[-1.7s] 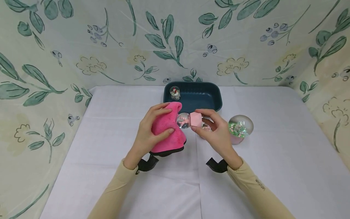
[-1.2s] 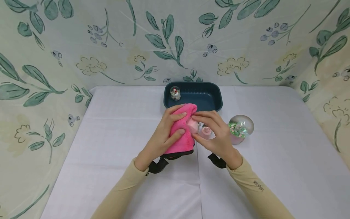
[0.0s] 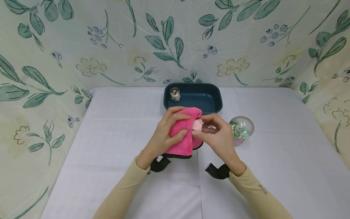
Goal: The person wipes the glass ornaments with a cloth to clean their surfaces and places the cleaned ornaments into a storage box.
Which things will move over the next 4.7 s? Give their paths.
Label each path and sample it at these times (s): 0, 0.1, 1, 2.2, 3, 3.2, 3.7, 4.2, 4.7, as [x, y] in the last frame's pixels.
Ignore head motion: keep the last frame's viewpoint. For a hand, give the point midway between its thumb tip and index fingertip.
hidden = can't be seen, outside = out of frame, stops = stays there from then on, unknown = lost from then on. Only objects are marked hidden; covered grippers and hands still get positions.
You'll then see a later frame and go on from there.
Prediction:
small snow globe with pink base: [196, 126] [197, 127] [196, 131] [195, 130] [193, 131] [194, 132] [193, 131] [197, 137] [194, 131]
left hand: [192, 125] [192, 126] [191, 128] [190, 127] [189, 126] [190, 129] [189, 127] [193, 133] [190, 126]
right hand: [199, 125] [200, 125] [200, 129] [199, 130] [197, 132] [199, 131] [196, 131] [201, 131] [198, 133]

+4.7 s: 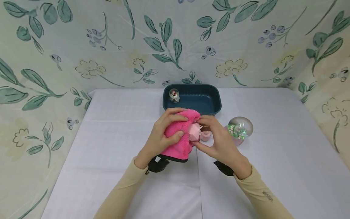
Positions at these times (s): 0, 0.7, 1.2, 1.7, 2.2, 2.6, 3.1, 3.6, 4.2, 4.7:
pink cleaning cloth: [178, 135] [181, 136] [173, 131] [171, 132] [173, 134] [175, 134] [177, 133] [184, 136] [180, 135] [183, 137]
small snow globe with pink base: [193, 132] [196, 135] [196, 130] [203, 127] [205, 128] [204, 127] [198, 131] [199, 130] [196, 131] [198, 134]
left hand: [189, 127] [191, 132] [181, 124] [176, 123] [179, 124] [182, 125] [186, 124] [193, 129] [190, 128] [194, 133]
right hand: [197, 133] [201, 135] [201, 129] [205, 125] [205, 127] [206, 126] [199, 133] [201, 130] [198, 130] [201, 132]

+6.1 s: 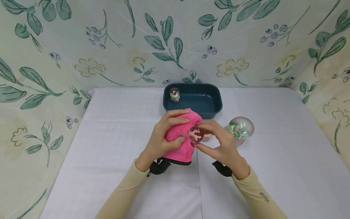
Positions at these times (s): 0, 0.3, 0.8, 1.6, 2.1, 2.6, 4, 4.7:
small snow globe with pink base: [195, 134] [199, 135] [196, 132] [201, 133] [198, 132] [196, 129] [194, 131] [195, 127]
left hand: [190, 129] [195, 135] [191, 130] [197, 133] [193, 130] [191, 129] [190, 129] [186, 127]
right hand: [199, 136] [201, 135] [200, 132] [202, 131] [200, 132] [199, 129] [197, 132] [201, 123]

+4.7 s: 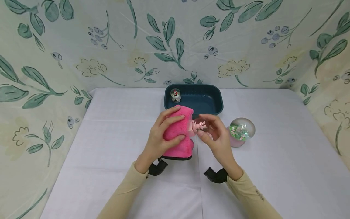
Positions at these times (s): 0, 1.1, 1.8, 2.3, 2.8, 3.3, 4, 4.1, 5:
pink cleaning cloth: [177, 133] [171, 133] [169, 132] [169, 133] [168, 134] [169, 134] [171, 136] stops
small snow globe with pink base: [197, 127] [197, 107] [191, 94] [190, 91] [188, 93] [188, 94] stops
left hand: [187, 127] [179, 126] [177, 125] [177, 125] [176, 126] [176, 126] [180, 129] stops
right hand: [202, 124] [201, 100] [193, 87] [192, 83] [191, 85] [190, 88] [190, 90] [190, 90] [194, 86]

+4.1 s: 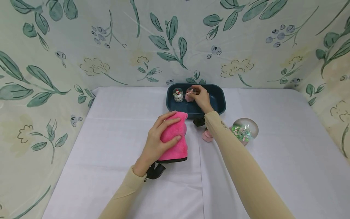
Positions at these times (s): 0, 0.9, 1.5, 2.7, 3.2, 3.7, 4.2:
small snow globe with pink base: [208, 135] [208, 135] [208, 135] [208, 135] [211, 134] [210, 134] [210, 124]
right hand: [193, 90] [196, 85] [201, 83] [215, 129] [213, 134] [212, 135] [213, 124]

